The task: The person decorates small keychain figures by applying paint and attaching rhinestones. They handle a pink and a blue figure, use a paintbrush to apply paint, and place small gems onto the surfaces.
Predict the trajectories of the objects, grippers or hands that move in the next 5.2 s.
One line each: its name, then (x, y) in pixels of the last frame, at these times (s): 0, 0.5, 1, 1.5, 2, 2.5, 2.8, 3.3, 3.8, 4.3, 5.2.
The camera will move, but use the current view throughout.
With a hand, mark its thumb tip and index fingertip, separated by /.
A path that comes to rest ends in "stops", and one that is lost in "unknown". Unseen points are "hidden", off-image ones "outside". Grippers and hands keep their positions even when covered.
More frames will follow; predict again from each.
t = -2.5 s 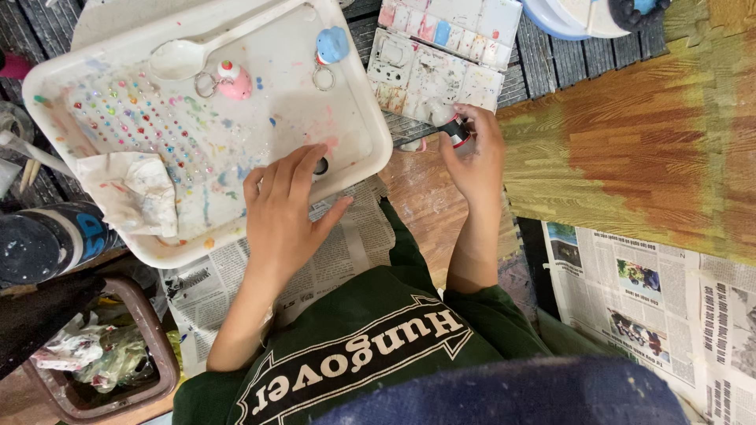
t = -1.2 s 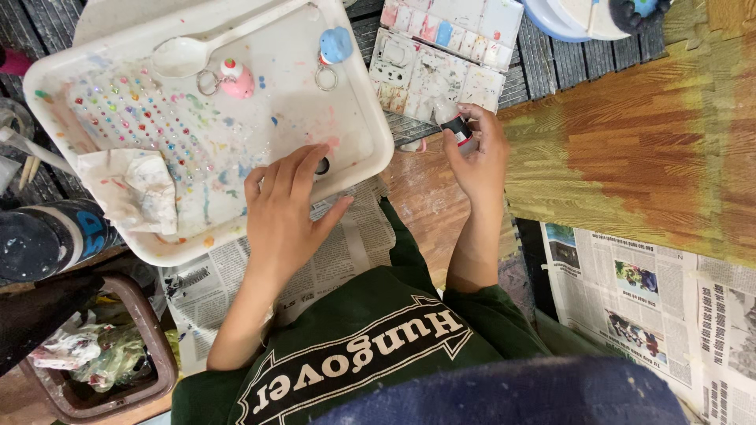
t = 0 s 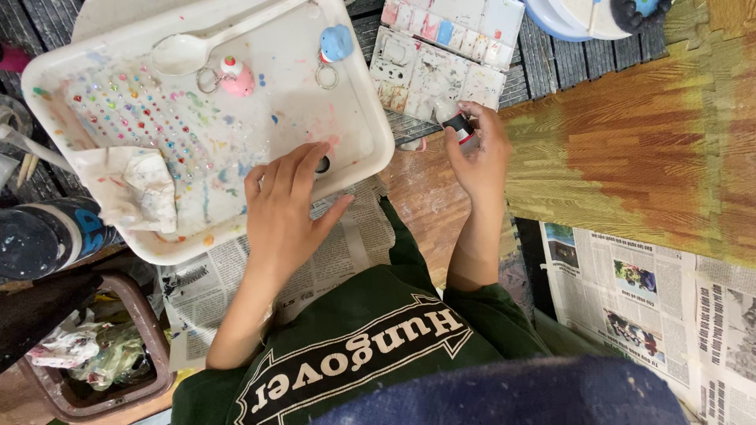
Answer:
small clear paint bottle with black and red label: (456, 125) (456, 126) (456, 124) (454, 121) (457, 123) (460, 120) (445, 110) (400, 90) (388, 86) (395, 83) (365, 182)
left hand: (347, 198)/(323, 145) (347, 199)/(322, 145) (348, 199)/(324, 146) (347, 198)/(322, 147) (346, 197)/(321, 146) (340, 197)/(320, 150) (332, 199)/(312, 155) (288, 200)/(263, 162) (285, 199)/(259, 163) (287, 200)/(259, 166) (345, 222)/(319, 169)
right hand: (451, 129)/(464, 104) (450, 130)/(462, 108) (452, 129)/(464, 107) (464, 122)/(466, 102) (474, 118)/(467, 101) (459, 119)/(468, 99) (443, 114)/(451, 90) (393, 102)/(398, 71) (381, 101)/(385, 70) (382, 95)/(390, 64) (392, 171)/(354, 149)

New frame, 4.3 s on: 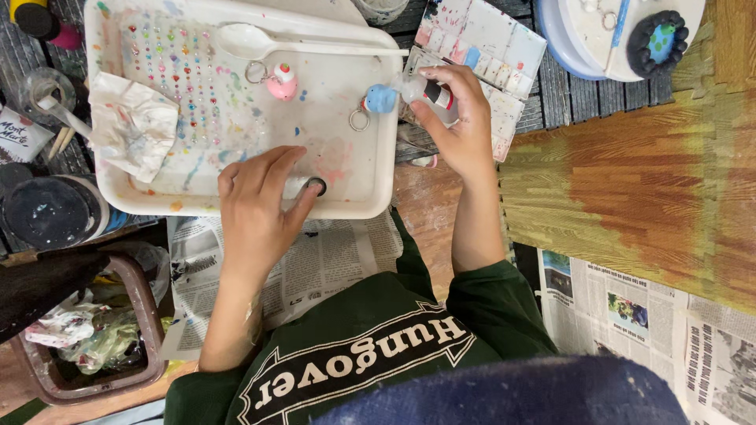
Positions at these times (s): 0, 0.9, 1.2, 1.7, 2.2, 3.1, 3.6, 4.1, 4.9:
small clear paint bottle with black and red label: (429, 93) (393, 181) (286, 194) (240, 195) (237, 217) (262, 230) (256, 225) (232, 226) (223, 245)
small black bottle cap: (315, 187) hidden hidden (301, 193) (286, 172) (293, 211) (291, 183) (266, 203) (272, 212)
paint-stained white plastic tray: (244, 111) (244, 111) (244, 111) (244, 111) (244, 111) (224, 124) (211, 133) (202, 134) (188, 138)
left hand: (317, 190)/(298, 154) (374, 215)/(357, 161) (304, 208)/(286, 171) (264, 206)/(234, 172) (263, 222)/(241, 188) (285, 234)/(274, 198) (288, 225)/(253, 191) (257, 232)/(231, 198) (247, 242)/(229, 214)
right hand: (415, 103)/(427, 76) (420, 173)/(386, 149) (326, 184)/(324, 164) (311, 204)/(298, 186) (288, 184)/(301, 163) (297, 216)/(282, 199) (280, 188)/(288, 170) (269, 212)/(272, 189) (268, 214)/(287, 210)

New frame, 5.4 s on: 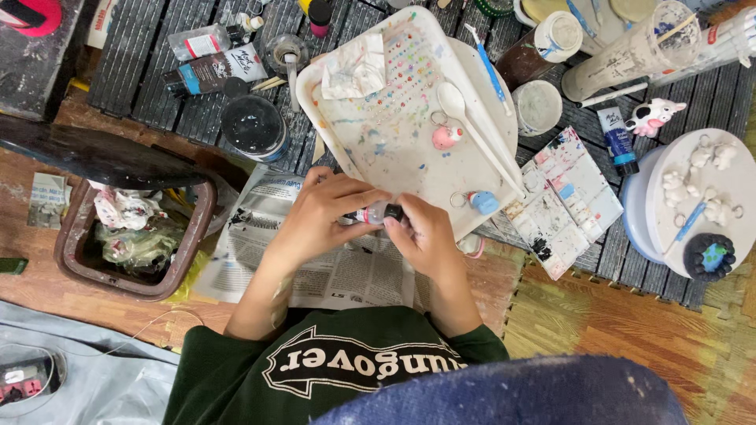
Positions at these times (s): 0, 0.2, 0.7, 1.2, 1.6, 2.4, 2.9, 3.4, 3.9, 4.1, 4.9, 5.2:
small clear paint bottle with black and red label: (367, 214) (369, 209) (349, 197) (194, 145) (207, 126) stops
small black bottle cap: (393, 213) (387, 207) (369, 192) (175, 141) (201, 121) stops
blue keychain figure: (483, 203) (483, 203) (483, 203) (483, 203) (483, 203) (483, 203) (483, 203) (523, 182) (517, 183) (486, 193) (434, 208) (397, 198)
paint-stained white plastic tray: (410, 131) (410, 131) (410, 131) (409, 134) (419, 133) (420, 136) (432, 135) (432, 135) (432, 135) (421, 135) (414, 144) (414, 144)
left hand: (376, 230)/(384, 197) (371, 218)/(385, 189) (364, 209)/(358, 184) (202, 141)/(184, 123) (223, 135)/(198, 113) (365, 192)/(369, 189) (395, 207)/(400, 199) (397, 210)/(403, 201) (398, 212)/(404, 202) (415, 208)/(418, 194) (411, 220)/(420, 196) (381, 202)/(393, 183)
right hand: (390, 218)/(397, 213) (391, 203)/(396, 218) (400, 217)/(405, 214) (467, 226)/(463, 228) (457, 235)/(455, 237) (488, 228)/(505, 219) (498, 203)/(545, 174) (502, 192)/(538, 160) (498, 190)/(533, 164) (468, 203)/(506, 176) (425, 227)/(466, 189) (443, 223)/(476, 190)

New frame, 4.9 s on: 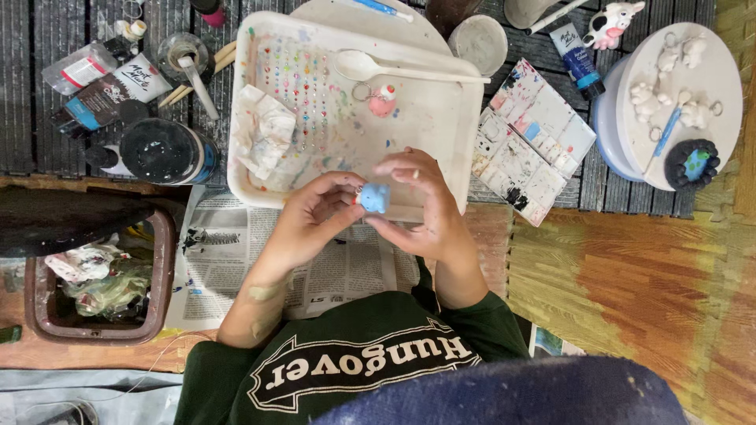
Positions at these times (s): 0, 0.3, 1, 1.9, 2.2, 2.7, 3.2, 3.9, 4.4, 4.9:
blue keychain figure: (373, 198) (337, 192) (337, 181) (343, 176) (343, 175) (352, 180) (350, 173) (337, 151) (346, 155) (352, 155)
left hand: (358, 213)/(362, 184) (322, 201)/(333, 175) (328, 194)/(331, 164) (333, 185)/(336, 161) (332, 180)/(335, 158) (336, 183)/(344, 161) (334, 177)/(345, 152) (321, 153)/(335, 129) (336, 163)/(337, 133) (348, 166)/(343, 138)
right hand: (372, 218)/(398, 173) (394, 206)/(416, 166) (438, 186)/(442, 187) (424, 187)/(414, 188) (416, 183)/(409, 189) (410, 173)/(403, 175) (400, 164)/(393, 162) (396, 166)/(393, 160) (391, 155)/(391, 146) (394, 157)/(397, 147)

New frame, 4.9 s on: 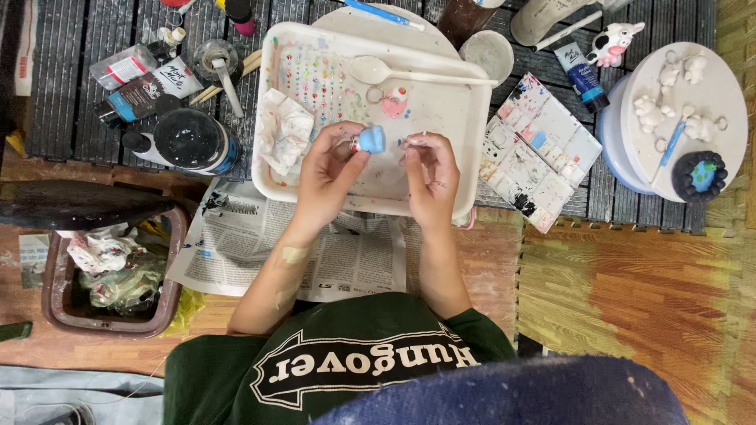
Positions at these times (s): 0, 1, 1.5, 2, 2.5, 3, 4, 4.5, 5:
blue keychain figure: (371, 141) (364, 151) (364, 156) (361, 162) (365, 162) (360, 150) (311, 135) stops
left hand: (365, 156)/(362, 129) (346, 150)/(366, 132) (347, 150)/(369, 136) (342, 151)/(367, 143) (347, 158)/(364, 142) (343, 154)/(356, 128) (303, 147)/(298, 121) stops
right hand: (408, 151)/(412, 141) (404, 149)/(405, 142) (401, 151)/(402, 145) (400, 151)/(402, 145) (401, 151)/(401, 147) (470, 136)/(470, 134) (427, 128)/(426, 104) (414, 129)/(414, 106) (436, 89)/(437, 72)

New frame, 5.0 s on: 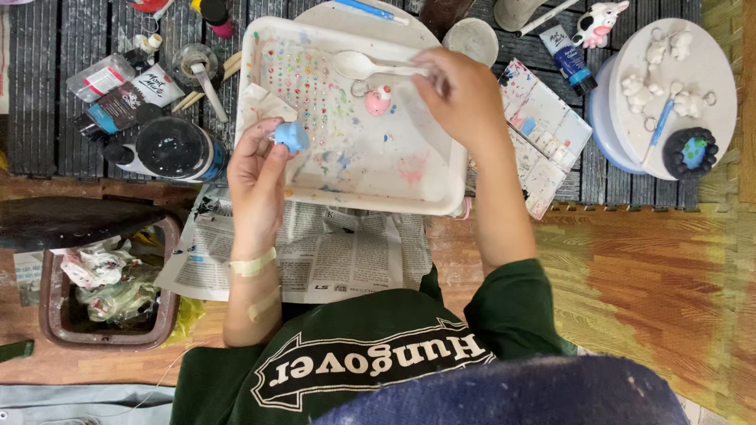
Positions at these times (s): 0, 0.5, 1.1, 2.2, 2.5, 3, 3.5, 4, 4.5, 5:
blue keychain figure: (291, 137) (298, 146) (302, 145) (305, 145) (305, 146) (304, 146) (304, 147) (305, 148) (348, 156) (368, 167)
left hand: (282, 147)/(276, 122) (294, 159)/(288, 131) (298, 156)/(292, 130) (302, 155)/(296, 128) (301, 157)/(295, 131) (299, 157)/(293, 131) (299, 159)/(293, 131) (302, 160)/(294, 132) (349, 173)/(335, 140) (369, 182)/(352, 152)
right hand: (417, 80)/(416, 63) (358, 89)/(356, 64) (390, 83)/(394, 62) (395, 112)/(405, 92) (389, 74)/(397, 57) (385, 54)/(393, 37) (354, 65)/(360, 52) (456, 95)/(466, 93) (401, 169)/(406, 158) (370, 188)/(377, 157)

